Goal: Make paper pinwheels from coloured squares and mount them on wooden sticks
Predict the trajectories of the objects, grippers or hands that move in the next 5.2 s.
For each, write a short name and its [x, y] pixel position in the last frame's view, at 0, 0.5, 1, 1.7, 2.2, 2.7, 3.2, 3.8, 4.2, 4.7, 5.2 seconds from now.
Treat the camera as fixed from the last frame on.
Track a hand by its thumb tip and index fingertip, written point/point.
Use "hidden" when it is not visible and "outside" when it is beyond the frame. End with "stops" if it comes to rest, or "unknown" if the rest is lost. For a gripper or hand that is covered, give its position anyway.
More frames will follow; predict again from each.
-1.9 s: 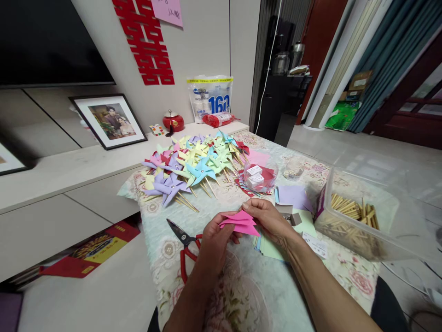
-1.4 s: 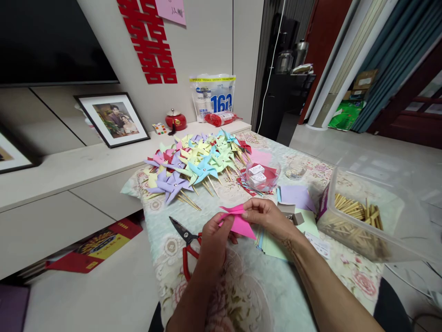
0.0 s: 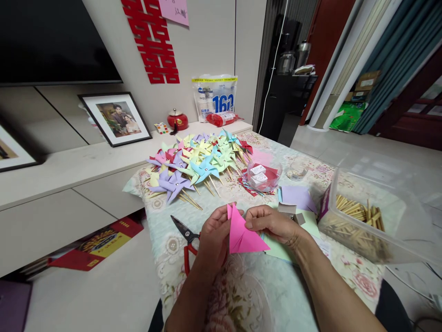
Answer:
bright pink pinwheel paper: [242, 232] [241, 235] [229, 224] [235, 220] [235, 218] [237, 215] [246, 228] [236, 220] [234, 217] [225, 212] [220, 209]
left hand: [237, 218]/[235, 206] [242, 224]/[236, 209] [228, 216]/[219, 205] [238, 214]/[235, 214] [234, 213]/[232, 209] [235, 214]/[234, 210] [245, 222]/[246, 219] [239, 217]/[235, 213] [241, 218]/[237, 210] [233, 214]/[229, 206] [229, 210]/[226, 203]
right hand: [245, 227]/[252, 229] [244, 220]/[245, 224] [241, 237]/[232, 207] [242, 213]/[242, 207] [240, 216]/[239, 207] [246, 207]/[246, 196] [247, 213]/[245, 198] [242, 216]/[241, 191] [241, 214]/[242, 189] [237, 216]/[232, 218] [232, 225]/[225, 227]

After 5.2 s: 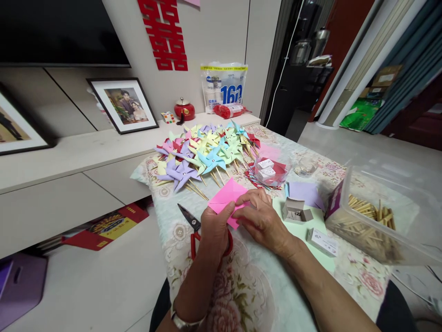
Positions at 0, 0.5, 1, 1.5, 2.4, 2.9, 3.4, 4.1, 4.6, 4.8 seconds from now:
bright pink pinwheel paper: [229, 200] [230, 199] [232, 199] [235, 201] [237, 203] [237, 203] [246, 215] [246, 215] [245, 210] [243, 209]
left hand: [238, 202]/[234, 195] [237, 202]/[234, 199] [236, 202]/[233, 201] [238, 205]/[239, 206] [242, 208]/[240, 209] [241, 209]/[237, 207] [249, 216]/[243, 206] [249, 213]/[243, 202] [249, 211]/[247, 202] [245, 209]/[244, 202]
right hand: [239, 216]/[233, 217] [238, 217]/[237, 220] [243, 212]/[243, 218] [246, 212]/[246, 217] [248, 212]/[247, 218] [247, 212]/[247, 219] [254, 206]/[253, 182] [251, 215]/[249, 185] [247, 209]/[248, 185] [249, 205]/[248, 185]

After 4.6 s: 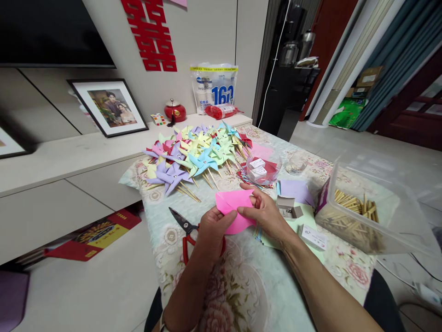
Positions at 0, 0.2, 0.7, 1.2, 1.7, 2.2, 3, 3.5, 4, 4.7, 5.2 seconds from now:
bright pink pinwheel paper: [236, 210] [235, 209] [226, 207] [225, 207] [226, 205] [228, 206] [227, 206] [229, 206] [229, 206] [239, 219] [242, 220]
left hand: [240, 211]/[239, 202] [236, 209]/[235, 202] [229, 206]/[228, 201] [231, 206]/[229, 203] [233, 209]/[231, 206] [234, 211]/[232, 208] [234, 210]/[231, 208] [235, 211]/[232, 209] [235, 211]/[233, 209] [241, 219]/[242, 218] [242, 223]/[243, 223]
right hand: [237, 209]/[239, 185] [239, 205]/[240, 185] [242, 206]/[236, 204] [238, 215]/[230, 217] [235, 220]/[230, 222] [237, 216]/[239, 222] [240, 214]/[241, 220] [240, 215]/[242, 221] [240, 215]/[241, 220] [248, 203]/[245, 182] [245, 221]/[235, 193]

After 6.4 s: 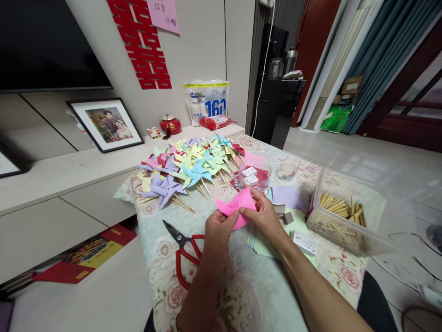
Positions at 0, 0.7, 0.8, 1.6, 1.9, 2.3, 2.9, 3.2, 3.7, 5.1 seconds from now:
bright pink pinwheel paper: [238, 208] [234, 215] [236, 217] [235, 218] [225, 213] [222, 214] [224, 214] stops
left hand: [242, 209]/[239, 205] [236, 215]/[235, 209] [238, 215]/[237, 210] [237, 217]/[236, 213] [226, 213]/[226, 214] [225, 213]/[224, 215] [231, 216]/[229, 216] [233, 217]/[230, 212] [234, 216]/[231, 212] [233, 218]/[231, 218]
right hand: [239, 211]/[239, 191] [239, 205]/[240, 206] [236, 209]/[238, 211] [236, 209]/[238, 210] [235, 214]/[233, 211] [233, 221]/[229, 222] [235, 220]/[236, 226] [237, 218]/[236, 222] stops

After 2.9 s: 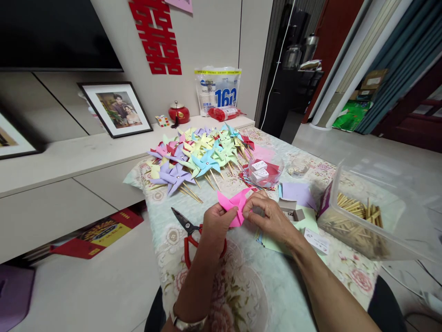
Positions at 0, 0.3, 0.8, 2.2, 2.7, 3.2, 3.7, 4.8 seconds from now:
bright pink pinwheel paper: [235, 206] [235, 206] [236, 207] [236, 208] [236, 209] [238, 212] [241, 223] [249, 205]
left hand: [242, 208]/[239, 208] [243, 209]/[240, 204] [245, 209]/[241, 204] [244, 210]/[242, 211] [244, 210]/[243, 210] [242, 214]/[241, 216] [239, 225]/[236, 226] [256, 205]/[252, 199]
right hand: [245, 212]/[246, 219] [247, 211]/[246, 215] [249, 209]/[247, 215] [248, 210]/[248, 216] [248, 210]/[247, 216] [254, 198]/[253, 185] [244, 224]/[237, 190] [252, 206]/[251, 179]

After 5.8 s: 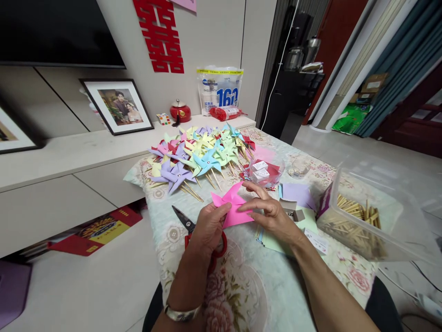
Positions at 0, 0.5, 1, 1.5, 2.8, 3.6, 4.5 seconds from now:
left hand: [235, 204]/[235, 204] [238, 207]/[237, 206] [239, 208]/[238, 208] [241, 209]/[238, 209] [242, 210]/[240, 210] [244, 208]/[241, 209] [243, 205]/[239, 205]
right hand: [246, 213]/[237, 211] [245, 217]/[234, 216] [241, 223]/[233, 223] [241, 216]/[242, 220] [245, 214]/[244, 217] [244, 211]/[244, 213] [271, 194]/[269, 193]

